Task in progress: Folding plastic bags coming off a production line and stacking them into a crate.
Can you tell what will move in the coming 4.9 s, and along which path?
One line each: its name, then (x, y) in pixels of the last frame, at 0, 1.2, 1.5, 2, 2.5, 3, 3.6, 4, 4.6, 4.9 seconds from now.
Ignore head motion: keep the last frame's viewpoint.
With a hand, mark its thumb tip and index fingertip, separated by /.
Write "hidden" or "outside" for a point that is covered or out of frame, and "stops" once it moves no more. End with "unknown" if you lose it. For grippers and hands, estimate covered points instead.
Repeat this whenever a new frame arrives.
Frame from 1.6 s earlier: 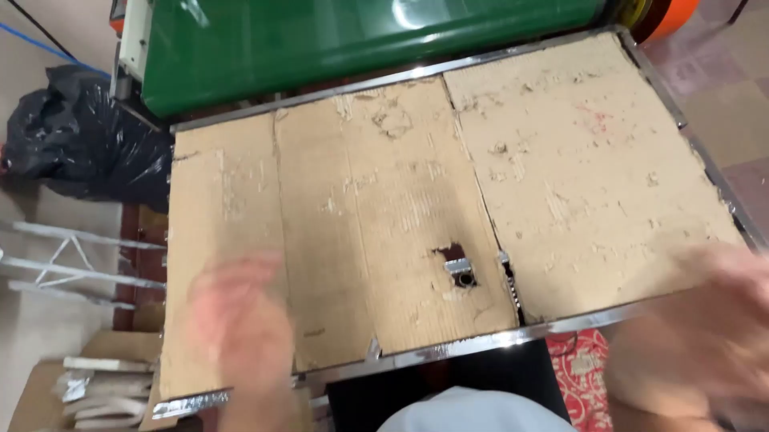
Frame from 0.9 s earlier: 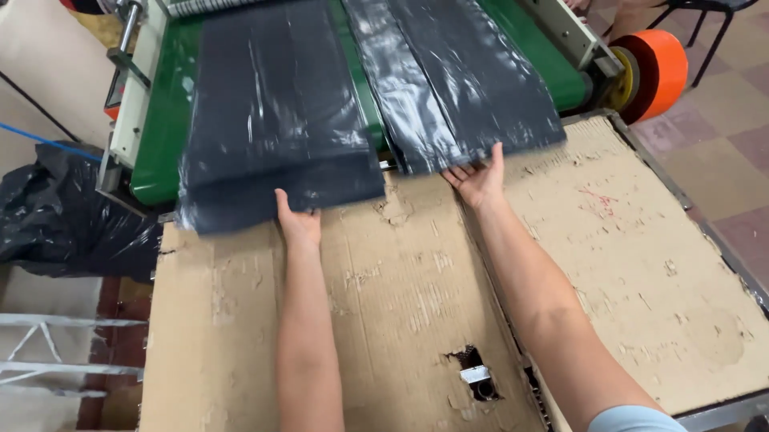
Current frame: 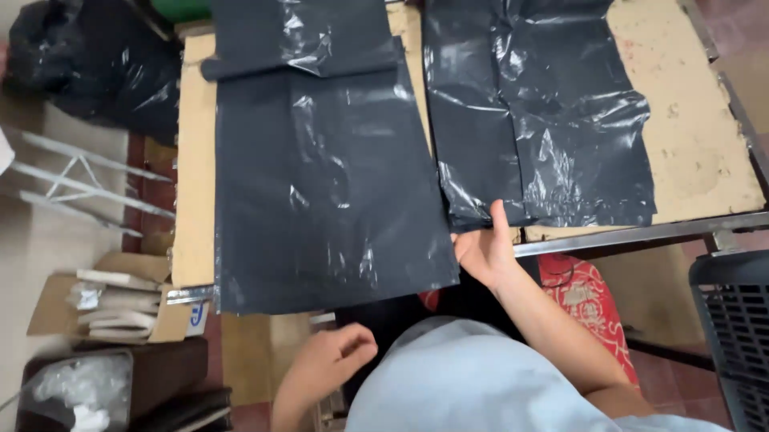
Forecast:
black plastic bag bundle: (322, 150) (336, 275) (284, 154) (331, 152) (332, 159) (329, 194) (331, 200) (326, 197) (331, 182) (296, 208)
right hand: (495, 199)/(442, 199) (562, 321)/(542, 284) (402, 29)/(406, 24) (371, 36)/(378, 30) (369, 45)/(367, 33) (428, 176)/(408, 181) (321, 184)/(325, 141) (337, 229)/(332, 193) (380, 199)/(374, 204) (471, 181)/(473, 170)

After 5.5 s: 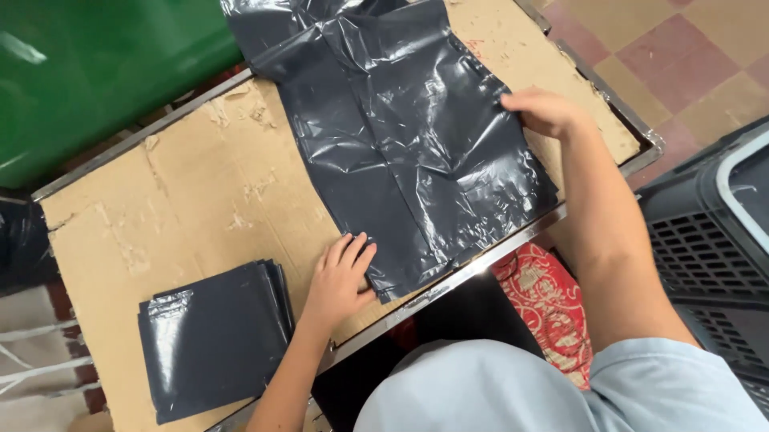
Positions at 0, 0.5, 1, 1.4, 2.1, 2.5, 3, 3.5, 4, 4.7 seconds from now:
black plastic bag bundle: (396, 126) (398, 122) (421, 168) (445, 185) (401, 155) (387, 163) (401, 202) (420, 200) (414, 195) (458, 180)
left hand: (370, 287)/(373, 248) (381, 284)/(347, 225) (379, 255)/(394, 239) (319, 218)/(320, 214) (349, 160)/(324, 145) (367, 160)/(358, 146) (289, 180)/(301, 181) (401, 200)/(376, 167) (386, 296)/(375, 296) (393, 170)/(377, 180)
right hand: (497, 107)/(496, 116) (486, 80)/(475, 71) (576, 171)/(588, 145) (520, 50)/(502, 48) (419, 48)/(431, 13) (406, 45)/(405, 37) (492, 196)/(484, 191) (381, 188)/(388, 151) (413, 288)/(399, 241) (503, 198)/(484, 210)

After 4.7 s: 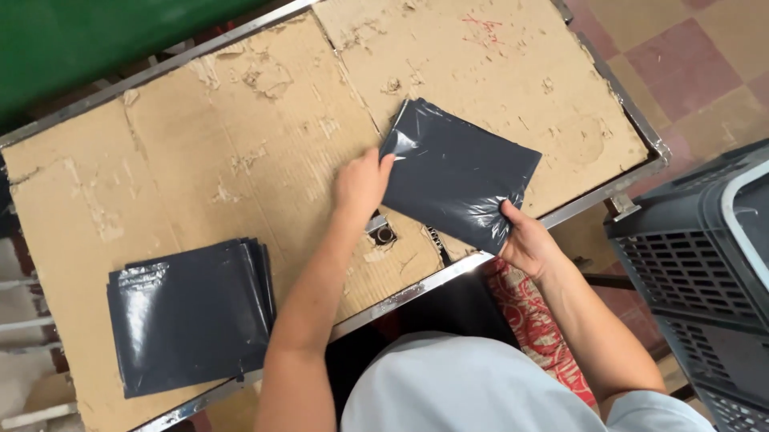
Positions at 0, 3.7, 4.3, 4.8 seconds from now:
left hand: (394, 158)/(375, 168) (363, 232)/(354, 218) (338, 240)/(325, 224) (311, 260)/(301, 251)

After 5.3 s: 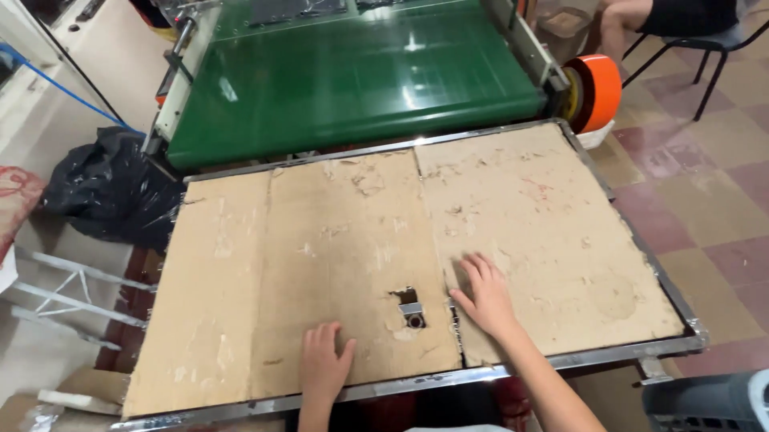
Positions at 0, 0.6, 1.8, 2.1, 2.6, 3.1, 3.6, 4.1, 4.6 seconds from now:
black plastic bag bundle: (297, 10) (297, 10) (297, 10) (297, 10) (297, 10) (297, 10) (260, 116) (208, 194) (97, 362)
black plastic bag bundle: (390, 4) (390, 4) (390, 4) (390, 4) (390, 4) (390, 4) (412, 117) (472, 244) (472, 244)
left hand: (351, 342)/(341, 331) (332, 337)/(333, 332) (337, 339)/(335, 331) (331, 300)/(334, 301) (301, 180)/(303, 185) (265, 145)/(288, 152) (245, 202)/(246, 205) unknown
right hand: (450, 289)/(458, 261) (434, 298)/(455, 263) (425, 311)/(453, 263) (424, 280)/(453, 264) (436, 170)/(436, 172) (434, 121)/(418, 139) (462, 215)/(461, 221) outside/(415, 430) (312, 380)/(323, 376)

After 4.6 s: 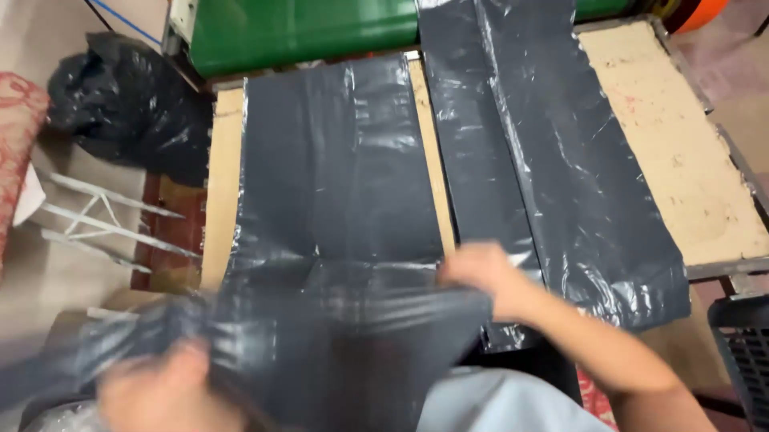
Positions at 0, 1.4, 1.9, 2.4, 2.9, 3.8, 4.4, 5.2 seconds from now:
black plastic bag bundle: (330, 258) (334, 162) (338, 180) (344, 186) (339, 227) (354, 221) (353, 227) (318, 253)
black plastic bag bundle: (553, 162) (553, 162) (553, 162) (553, 162) (553, 162) (553, 162) (553, 162) (537, 163)
left hand: (204, 327)/(190, 347) (257, 273)/(250, 276) (354, 204)/(335, 177) (275, 166)/(295, 162) (237, 213)/(241, 211) (296, 297)/(290, 287) (291, 245)/(297, 240) (515, 276)/(522, 278)
right hand: (441, 293)/(444, 290) (445, 218)/(450, 195) (405, 125)/(402, 103) (380, 95)/(383, 84) (422, 231)/(426, 229) (347, 287)/(333, 254) (397, 242)/(382, 247) (536, 325)/(530, 326)

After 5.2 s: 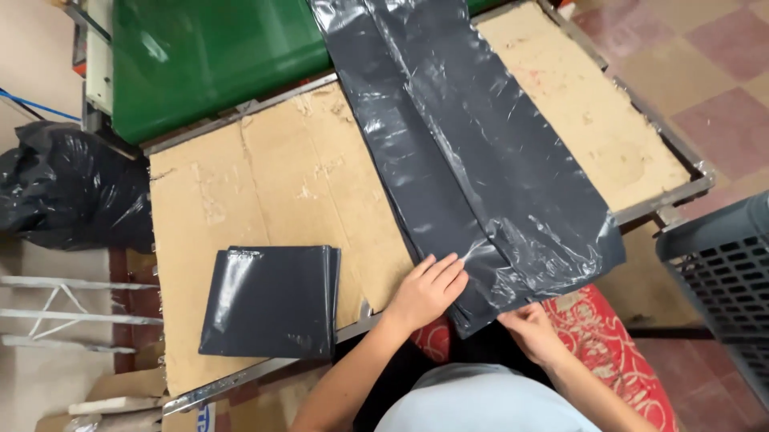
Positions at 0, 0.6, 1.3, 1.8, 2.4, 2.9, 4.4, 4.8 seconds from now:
black plastic bag bundle: (463, 162) (496, 252) (420, 164) (417, 169) (421, 168) (420, 188) (443, 208) (482, 218)
left hand: (454, 278)/(462, 278) (443, 395)/(451, 404) (341, 222)/(372, 227) (369, 254)/(364, 265) (401, 205)/(375, 191) (413, 164)/(405, 155) (414, 291)/(408, 290) (432, 173)/(444, 207)
right hand: (497, 317)/(492, 318) (692, 308)/(680, 297) (475, 102)/(480, 97) (531, 189)/(537, 168) (490, 126)/(489, 99) (426, 91)/(423, 74) (462, 260)/(449, 218) (518, 276)/(509, 275)

